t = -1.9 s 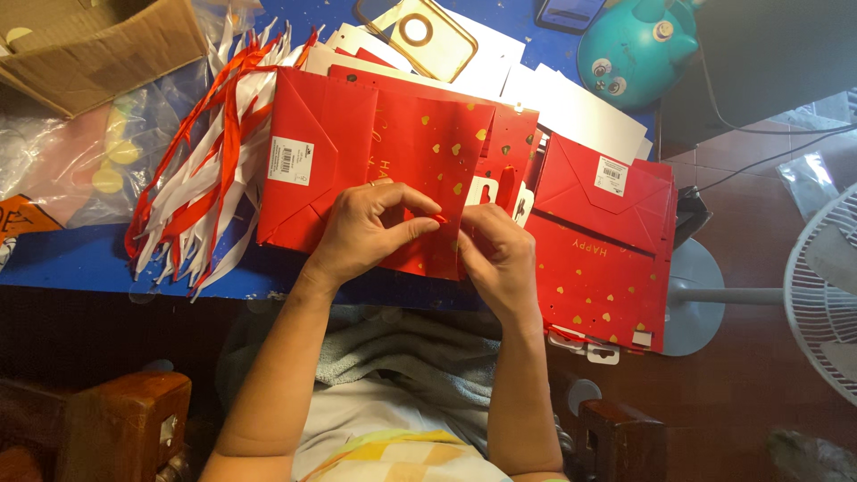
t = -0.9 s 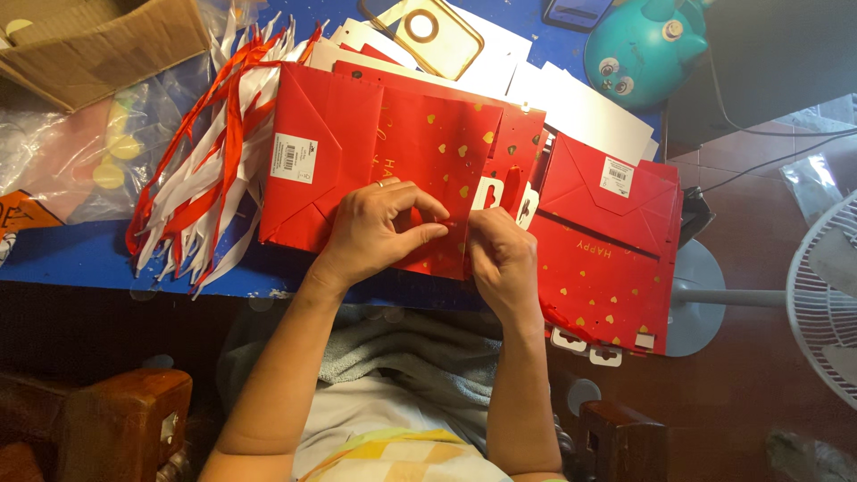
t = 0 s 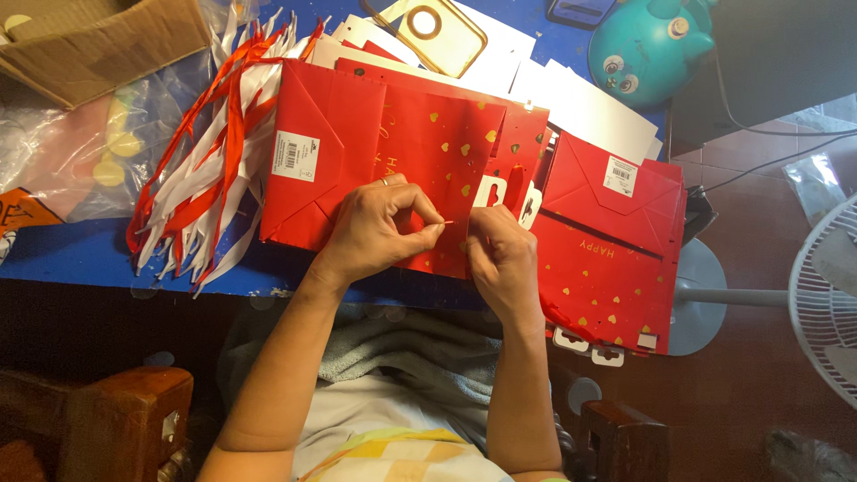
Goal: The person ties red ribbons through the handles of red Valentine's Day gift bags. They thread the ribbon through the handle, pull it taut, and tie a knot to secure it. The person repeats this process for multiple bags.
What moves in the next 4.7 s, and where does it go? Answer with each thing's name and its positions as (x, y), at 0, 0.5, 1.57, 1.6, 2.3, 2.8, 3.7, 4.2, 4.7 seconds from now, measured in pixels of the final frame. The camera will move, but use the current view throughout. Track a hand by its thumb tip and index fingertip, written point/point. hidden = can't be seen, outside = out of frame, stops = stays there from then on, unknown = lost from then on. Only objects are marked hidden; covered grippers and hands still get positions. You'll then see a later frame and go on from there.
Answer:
red gift bag with gold hearts and barcode label: (384, 169) (385, 169) (396, 166) (395, 165) (359, 167) (359, 167) (419, 180) stops
red ribbon: (431, 222) (429, 220) hidden hidden (159, 118) hidden hidden hidden hidden
left hand: (439, 230)/(429, 227) (446, 236)/(439, 224) (461, 217)/(450, 198) (460, 217)/(452, 198) (108, 189)/(107, 167) (260, 190)/(256, 168) (414, 214)/(357, 118) (411, 209)/(370, 128) (408, 208)/(368, 124)
right hand: (471, 233)/(462, 220) (478, 232)/(470, 224) (514, 244)/(509, 232) (511, 253)/(505, 239) (287, 34)/outside (398, 104)/(401, 49) (422, 175)/(412, 163) (418, 168)/(411, 160) (410, 169)/(411, 162)

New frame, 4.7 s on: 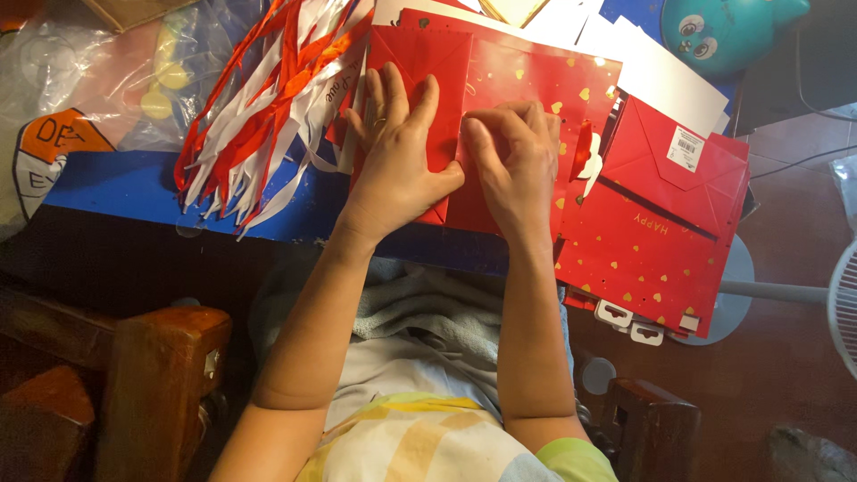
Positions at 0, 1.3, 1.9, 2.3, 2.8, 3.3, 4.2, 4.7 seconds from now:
red gift bag with gold hearts and barcode label: (485, 134) (478, 157) (478, 157) (478, 157) (478, 137) (451, 139) (489, 91) (566, 158)
left hand: (460, 168)/(428, 74) (465, 189)/(462, 113) (464, 269)/(481, 176) (463, 269)/(483, 174) (585, 215)/(547, 128) (501, 183)/(495, 177) outside outside
right hand: (471, 124)/(472, 118) (510, 293)/(485, 277) (490, 303)/(467, 283) (488, 306)/(463, 285) (577, 278)/(558, 261) (537, 216)/(535, 206) (496, 172)/(506, 160) (417, 122)/(426, 132)

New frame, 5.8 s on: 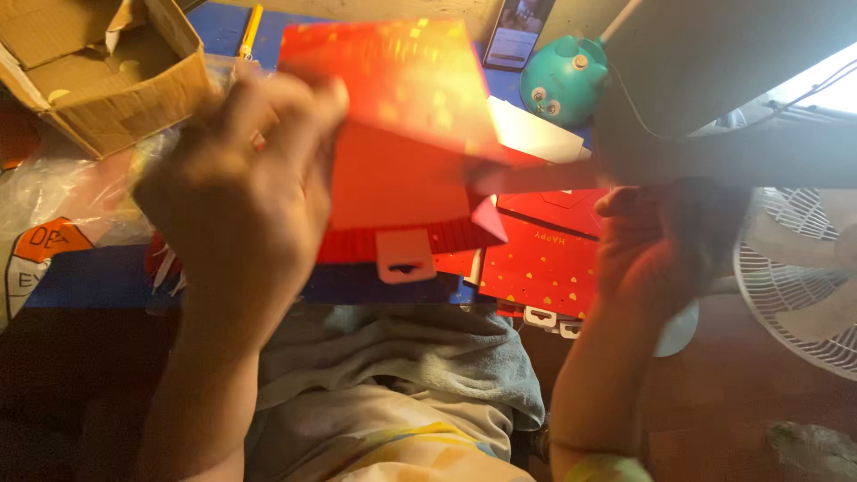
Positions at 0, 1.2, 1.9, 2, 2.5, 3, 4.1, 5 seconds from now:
red gift bag with gold hearts and barcode label: (402, 141) (399, 144) (407, 206) (407, 204) (410, 215) (566, 229) stops
red Valentine's Day gift bag with hearts: (354, 113) (354, 113) (354, 113) (354, 113) (354, 113) (354, 113) (382, 188) (347, 192)
red ribbon: hidden hidden hidden hidden hidden (463, 213) (463, 213) (433, 200)
left hand: (322, 135)/(325, 120) (324, 85)/(298, 40) (343, 168)/(335, 125) (345, 170)/(338, 144) (353, 186)/(344, 146) (544, 234)/(541, 180) (425, 221)/(424, 212) (437, 193)/(416, 191)
right hand: (700, 179)/(713, 165) (484, 112)/(480, 93) (480, 150)/(468, 119) (492, 158)/(473, 132) (477, 183)/(479, 152) (630, 208)/(635, 185) (465, 222)/(476, 193) (452, 182)/(450, 164)

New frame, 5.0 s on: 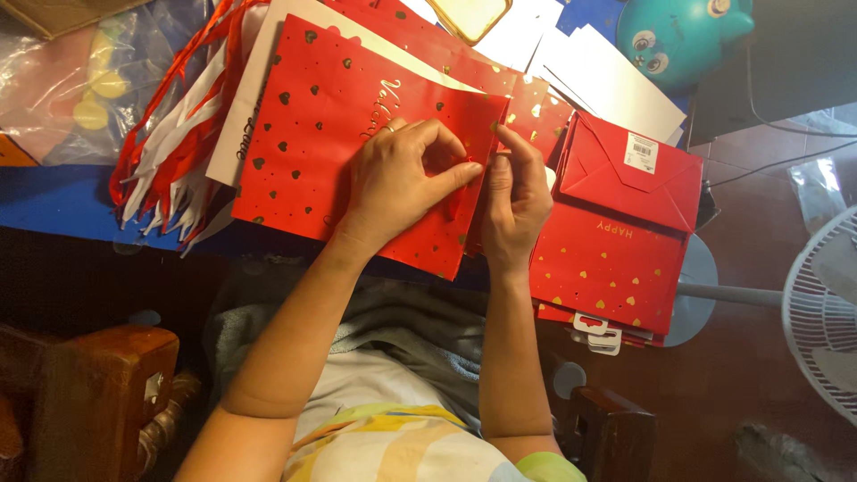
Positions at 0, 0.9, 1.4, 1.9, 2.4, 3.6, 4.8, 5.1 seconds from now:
red Valentine's Day gift bag with hearts: (364, 150) (367, 153) (366, 153) (370, 156) (374, 160) stops
red ribbon: (467, 163) (461, 166) (460, 167) (459, 180) (460, 197) (433, 204) (427, 209) (424, 208)
left hand: (477, 169)/(452, 160) (461, 166)/(449, 162) (458, 170)/(446, 162) (458, 184)/(453, 181) (472, 195)/(463, 190) (460, 166)/(457, 160) (450, 170)/(446, 168) (439, 155)/(432, 161)
right hand: (498, 157)/(501, 131) (466, 172)/(482, 160) (470, 165)/(477, 170) (474, 168)/(481, 180) (487, 168)/(492, 184) (460, 180)/(465, 170) (474, 179)/(474, 174) (476, 181)/(475, 178)

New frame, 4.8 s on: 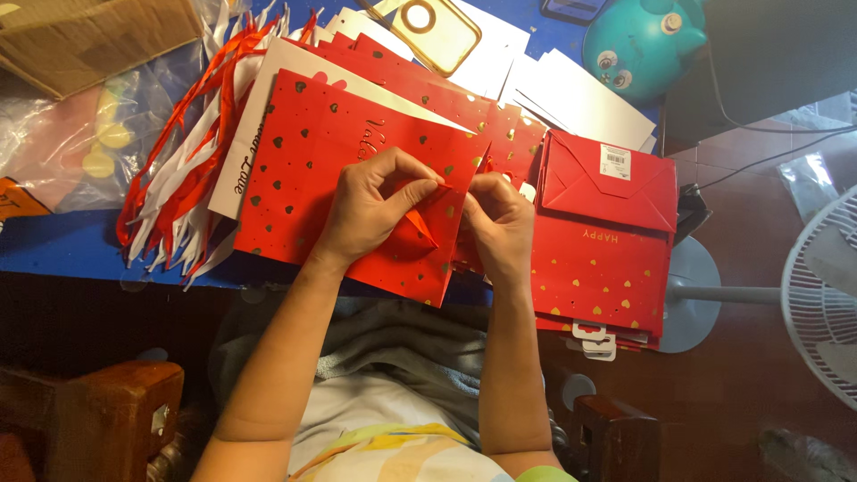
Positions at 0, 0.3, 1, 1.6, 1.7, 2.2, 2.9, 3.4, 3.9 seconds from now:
red ribbon: (418, 224) (416, 223) (418, 226) (418, 226) (418, 226) (418, 226) (418, 224) (419, 220) (412, 204)
left hand: (433, 183)/(429, 183) (422, 170)/(416, 176) (442, 183)/(437, 180) (452, 190)/(444, 179) (448, 184)/(439, 181) (451, 189)/(444, 174) (450, 190)/(437, 181) (452, 190)/(433, 170) (440, 173)/(423, 174)

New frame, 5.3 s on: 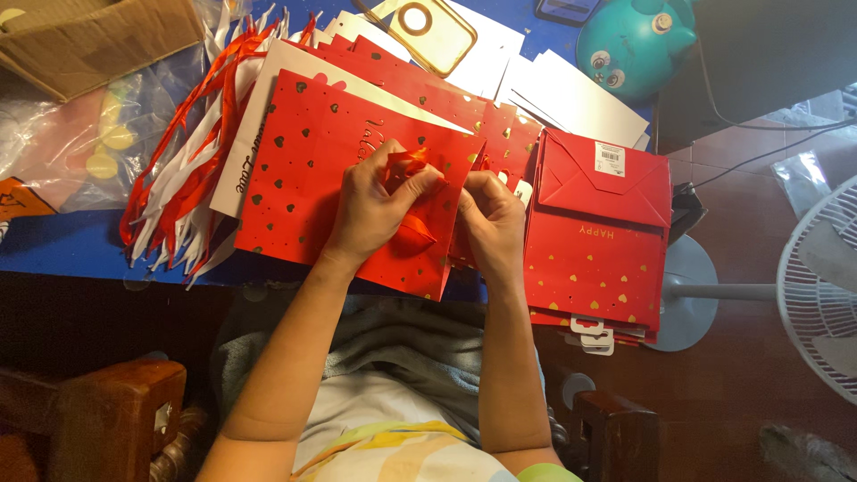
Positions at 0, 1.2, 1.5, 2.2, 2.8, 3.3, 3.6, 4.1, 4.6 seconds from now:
red Valentine's Day gift bag with hearts: (358, 182) (374, 158) stops
red ribbon: (408, 194) (339, 160) (344, 171) (347, 158) (350, 154) (350, 163) (353, 162) (356, 168) (347, 168)
left hand: (433, 174)/(421, 175) (431, 208)/(425, 200) (442, 214)/(422, 212) (454, 236)/(427, 188) (456, 214)/(426, 185) (452, 212)/(433, 193) (448, 208)/(426, 198) (447, 214)/(417, 220) (455, 222)/(470, 189)
right hand: (455, 189)/(451, 185) (466, 221)/(451, 192) (452, 230)/(440, 205) (456, 216)/(454, 209) (461, 212)/(461, 209) (480, 200)/(479, 199) (500, 195)/(497, 190) (478, 204)/(477, 192) (492, 206)/(495, 204)

